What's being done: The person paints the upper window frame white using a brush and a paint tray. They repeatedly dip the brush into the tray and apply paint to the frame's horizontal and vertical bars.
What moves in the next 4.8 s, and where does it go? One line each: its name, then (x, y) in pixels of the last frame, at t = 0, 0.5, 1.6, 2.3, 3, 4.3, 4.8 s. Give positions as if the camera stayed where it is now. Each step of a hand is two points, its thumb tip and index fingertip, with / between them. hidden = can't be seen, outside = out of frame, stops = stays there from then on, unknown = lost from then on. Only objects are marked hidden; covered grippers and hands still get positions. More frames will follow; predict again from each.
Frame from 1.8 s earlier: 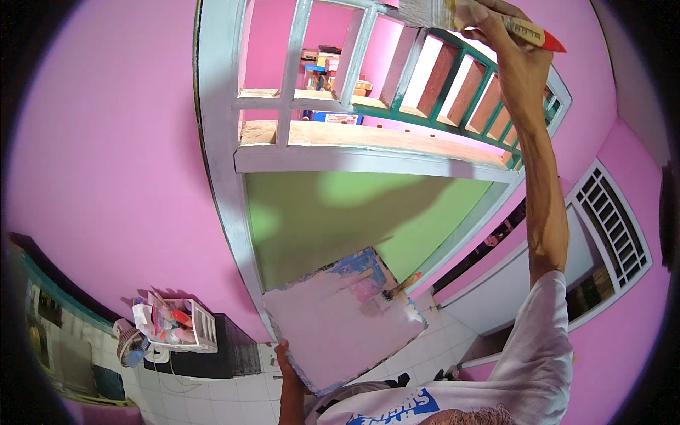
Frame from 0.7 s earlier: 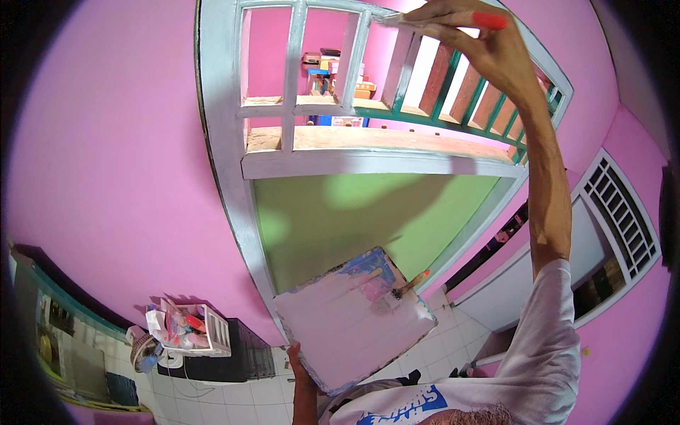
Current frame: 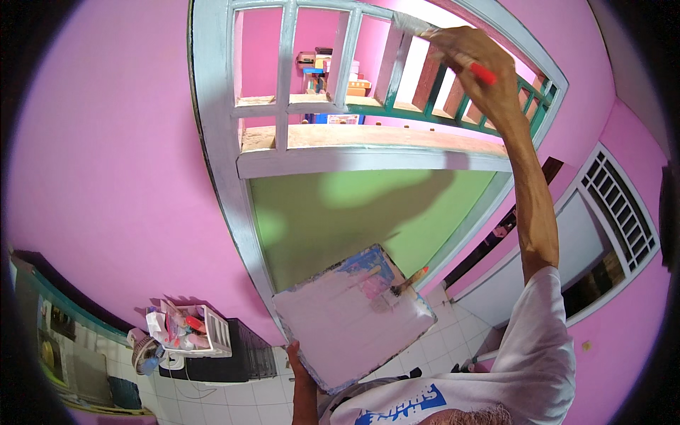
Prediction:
wide paintbrush with red-tipped wooden handle: (446, 47) (455, 28) (459, 31) (464, 50) (437, 43) (438, 95) (434, 96)
right hand: (447, 58)/(438, 42) (444, 31)/(451, 20) (429, 33)/(440, 21) (446, 49)/(454, 33) (434, 52)/(427, 36) (430, 98)/(430, 87) (418, 94)/(421, 83)

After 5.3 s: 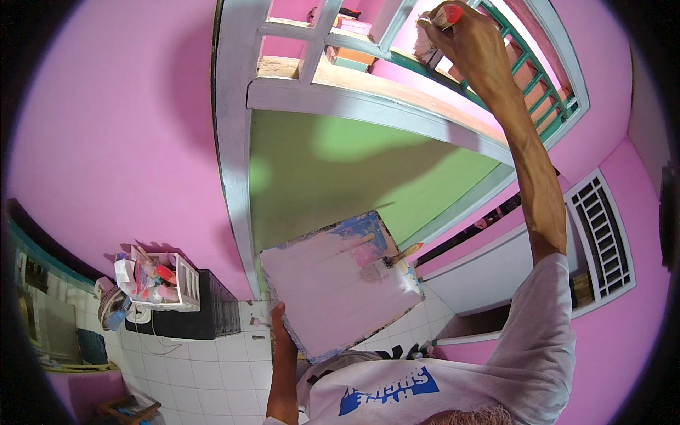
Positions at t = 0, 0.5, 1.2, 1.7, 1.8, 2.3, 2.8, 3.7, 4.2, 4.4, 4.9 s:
wide paintbrush with red-tipped wooden handle: (437, 25) (441, 25) (451, 29) (435, 28) (447, 29) (498, 62) (450, 112) (446, 122) (445, 117) (415, 120) (447, 77)
right hand: (429, 21)/(446, 25) (438, 23)/(449, 26) (432, 22)/(455, 23) (424, 23)/(444, 24) (431, 24)/(451, 27) (481, 65)/(491, 53) (438, 120)/(444, 104) (429, 129)/(439, 116) (431, 128)/(443, 109) (407, 130)/(410, 112) (442, 85)/(436, 76)

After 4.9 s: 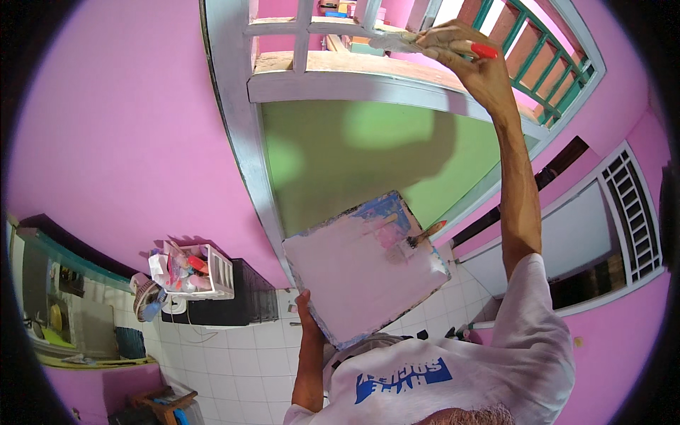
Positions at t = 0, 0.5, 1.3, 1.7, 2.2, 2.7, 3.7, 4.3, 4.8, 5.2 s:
wide paintbrush with red-tipped wooden handle: (433, 45) (433, 88) (392, 86) (479, 85) (392, 211) (352, 240) (471, 100) (481, 56) (430, 30) (464, 45)
right hand: (430, 53)/(423, 45) (424, 95)/(421, 79) (388, 93)/(389, 78) (480, 81)/(478, 78) (383, 212)/(383, 207) (348, 241)/(349, 237) (495, 102)/(476, 99) (483, 48)/(480, 47) (426, 24)/(427, 21) (465, 35)/(460, 36)

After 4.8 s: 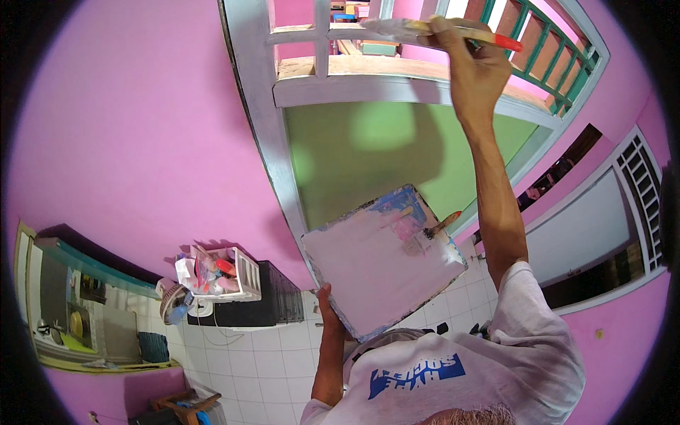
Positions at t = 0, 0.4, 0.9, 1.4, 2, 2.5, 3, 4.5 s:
wide paintbrush with red-tipped wooden handle: (441, 32) (473, 43) (448, 35) (471, 48) (465, 36) (452, 33) (435, 61) (466, 54)
right hand: (437, 26)/(437, 23) (474, 34)/(469, 34) (456, 29)/(452, 31) (474, 36)/(474, 37) (473, 29)/(467, 33) (461, 29)/(457, 31) (430, 63)/(440, 52) (464, 58)/(465, 46)

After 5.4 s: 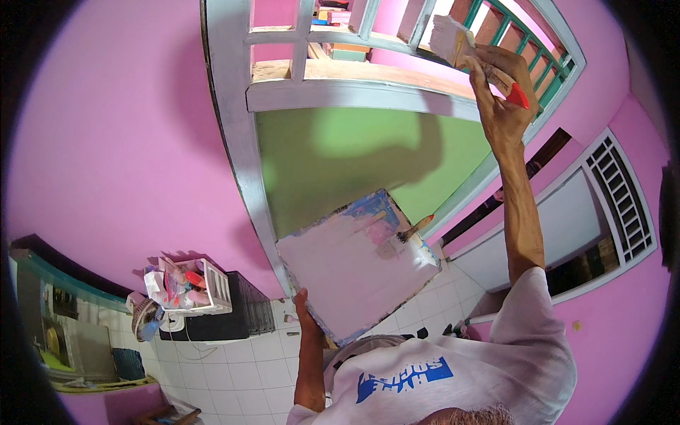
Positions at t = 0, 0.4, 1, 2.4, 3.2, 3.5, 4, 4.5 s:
wide paintbrush with red-tipped wooden handle: (480, 62) (455, 36) (452, 32) (499, 44) (461, 83) (469, 63) (499, 6) (496, 24)
rectangular paint tray: (357, 267) (360, 267) (361, 268) (361, 263) (355, 274) (352, 277) stops
small paintbrush with orange-brown handle: (411, 232) (414, 233) (414, 232) (416, 229) (400, 231) (396, 230) (386, 230) (385, 226)
left hand: (303, 291)/(313, 281) (304, 290)/(316, 282) (306, 291)/(315, 281) (303, 290)/(316, 279) (297, 311)/(303, 295) (301, 319)/(302, 300) (299, 328)/(298, 312) (302, 327)/(299, 307)
right hand: (471, 64)/(482, 53) (449, 39)/(456, 27) (441, 35)/(450, 32) (492, 50)/(499, 39) (460, 82)/(462, 73) (470, 58)/(466, 54) (495, 6)/(495, 5) (489, 27)/(496, 19)

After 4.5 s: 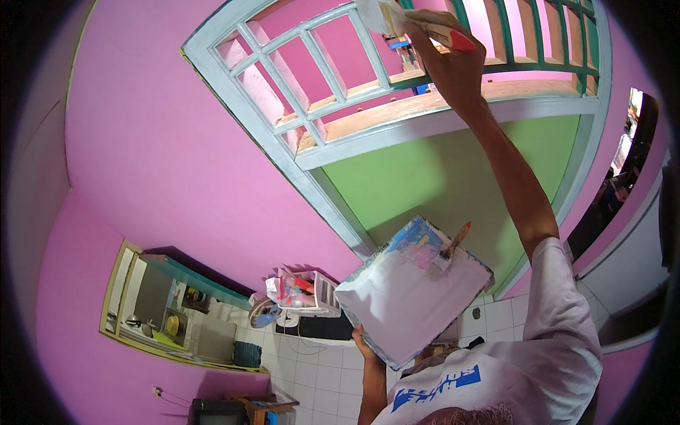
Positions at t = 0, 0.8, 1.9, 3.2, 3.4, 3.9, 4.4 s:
wide paintbrush with red-tipped wooden handle: (414, 24) (403, 29) (330, 7) (334, 13) outside (270, 40) (284, 101)
right hand: (409, 34)/(410, 19) (399, 34)/(397, 22) outside outside outside (248, 23)/(265, 16) (293, 107)/(284, 107)

